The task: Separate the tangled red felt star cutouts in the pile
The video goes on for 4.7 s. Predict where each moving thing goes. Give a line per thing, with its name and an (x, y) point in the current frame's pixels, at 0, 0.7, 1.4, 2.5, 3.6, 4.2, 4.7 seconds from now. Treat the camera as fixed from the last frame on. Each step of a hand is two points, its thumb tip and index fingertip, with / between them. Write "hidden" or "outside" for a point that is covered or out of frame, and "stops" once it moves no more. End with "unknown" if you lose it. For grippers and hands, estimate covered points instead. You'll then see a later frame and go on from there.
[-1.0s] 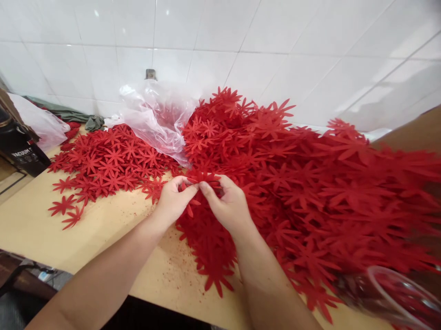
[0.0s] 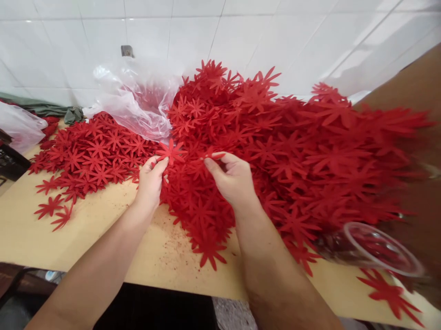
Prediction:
bunch of red felt star cutouts: (172, 152) (191, 163) (192, 160) (202, 154) (198, 164) (193, 161) (197, 162)
left hand: (172, 160)/(168, 163) (191, 172)/(191, 172) (189, 168)/(183, 176) (195, 167)/(188, 165) (188, 167)/(185, 172) (192, 167)/(187, 169) (195, 172)/(190, 175)
right hand: (204, 162)/(202, 161) (192, 167)/(193, 165) (198, 162)/(195, 164) (197, 160)/(196, 164) (215, 150)/(219, 171) (195, 159)/(200, 173) (201, 156)/(199, 166)

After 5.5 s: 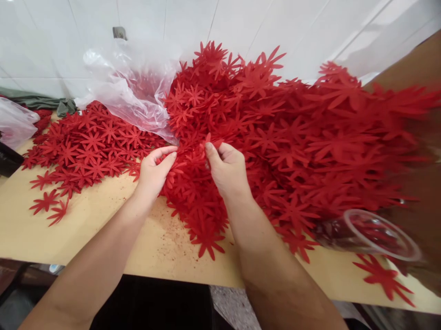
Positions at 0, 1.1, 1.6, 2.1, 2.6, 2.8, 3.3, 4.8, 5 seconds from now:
bunch of red felt star cutouts: (195, 153) (189, 151) (197, 155) (190, 155) (171, 157) (178, 159) (184, 154) (193, 153) (177, 156)
left hand: (179, 155)/(179, 150) (187, 166)/(185, 170) (189, 162)/(185, 170) (194, 160)/(188, 161) (165, 146)/(164, 154) (173, 151)/(174, 155) (171, 150)/(182, 157) (185, 160)/(182, 160) (177, 157)/(175, 163)
right hand: (206, 143)/(211, 161) (185, 157)/(187, 157) (211, 138)/(215, 152) (186, 157)/(195, 156) (192, 154)/(202, 134) (177, 166)/(173, 148) (192, 159)/(193, 160) (208, 141)/(213, 154) (221, 136)/(214, 158)

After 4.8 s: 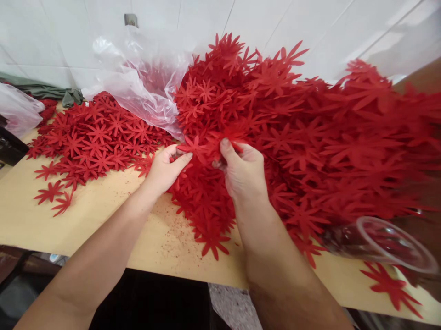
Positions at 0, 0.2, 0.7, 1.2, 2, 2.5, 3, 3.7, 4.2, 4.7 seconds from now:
bunch of red felt star cutouts: (204, 148) (187, 151) (205, 158) (199, 153) (192, 152) (194, 150) (204, 150) (201, 152) (194, 156) (199, 155)
left hand: (195, 155)/(191, 156) (187, 153)/(184, 159) (194, 156)/(190, 155) (192, 156)/(185, 158) (182, 151)/(182, 151) (181, 148)/(177, 153) (202, 160)/(201, 154) (206, 165)/(200, 157) (191, 157)/(188, 158) (195, 159)/(192, 163)
right hand: (221, 137)/(225, 151) (235, 132)/(225, 155) (189, 160)/(194, 155) (210, 146)/(222, 144) (201, 152)/(207, 147) (210, 144)/(211, 159) (212, 144)/(193, 166) (210, 143)/(188, 155) (190, 158)/(194, 157) (203, 149)/(205, 160)

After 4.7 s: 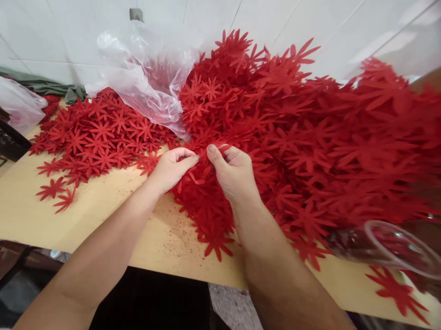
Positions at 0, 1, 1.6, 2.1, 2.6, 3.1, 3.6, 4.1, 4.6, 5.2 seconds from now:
bunch of red felt star cutouts: (203, 153) (185, 146) (202, 146) (198, 148) (193, 155) (194, 153) (206, 152) (200, 146) (202, 150) (206, 149)
left hand: (199, 158)/(196, 161) (171, 135)/(176, 144) (201, 149)/(187, 132) (191, 151)/(194, 147) (169, 145)/(172, 146) (176, 147)/(176, 148) (183, 151)/(181, 147) (182, 146)/(179, 153) (187, 153)/(187, 149) (194, 156)/(185, 151)
right hand: (208, 147)/(209, 159) (190, 158)/(194, 147) (206, 145)/(209, 164) (197, 152)/(198, 158) (197, 155)/(204, 157) (204, 156)/(211, 152) (226, 139)/(223, 150) (220, 141)/(222, 149) (212, 147)/(218, 142) (215, 143)/(216, 144)

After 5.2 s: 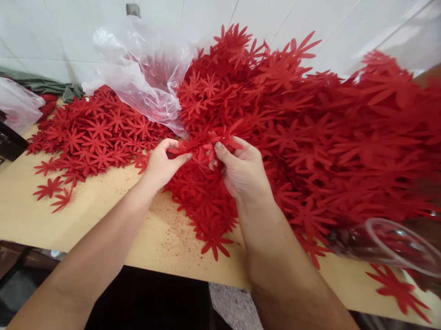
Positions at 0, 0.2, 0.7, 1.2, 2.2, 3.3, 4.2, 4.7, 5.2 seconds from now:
bunch of red felt star cutouts: (203, 147) (201, 146) (195, 142) (195, 151) (193, 151) (198, 147) (205, 145) (190, 152) (191, 151)
left hand: (192, 154)/(183, 149) (181, 151)/(180, 136) (190, 149)/(189, 153) (173, 141)/(168, 131) (197, 150)/(196, 148) (189, 149)/(186, 146) (204, 151)/(196, 147) (193, 156)/(191, 148) (194, 150)/(189, 151)
right hand: (213, 140)/(214, 142) (218, 136)/(220, 155) (187, 154)/(193, 163) (193, 151)/(194, 154) (183, 163)/(186, 164) (216, 137)/(218, 162) (228, 134)/(227, 163) (218, 137)/(225, 141) (224, 135)/(230, 160)

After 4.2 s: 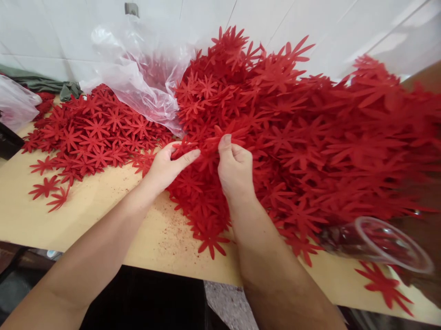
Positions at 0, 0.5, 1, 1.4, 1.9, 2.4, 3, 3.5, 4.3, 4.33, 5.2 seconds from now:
bunch of red felt star cutouts: (203, 145) (188, 152) (189, 151) (191, 148) (194, 146) (198, 149) (190, 148) (196, 151) (199, 145) (199, 145) (192, 147)
left hand: (201, 151)/(194, 147) (190, 156)/(189, 148) (192, 150)/(186, 151) (193, 148)/(185, 148) (199, 151)/(199, 155) (192, 159)/(193, 142) (191, 147)/(188, 160) (193, 152)/(187, 161) (190, 154)/(190, 154) (189, 155)/(189, 154) (191, 148)/(184, 158)
right hand: (224, 134)/(223, 163) (216, 137)/(222, 141) (221, 135)/(227, 160) (212, 142)/(219, 133) (200, 150)/(200, 149) (219, 148)/(226, 128) (186, 156)/(186, 154) (217, 147)/(221, 127) (205, 142)/(207, 160) (207, 142)/(208, 160) (203, 146)/(193, 161)

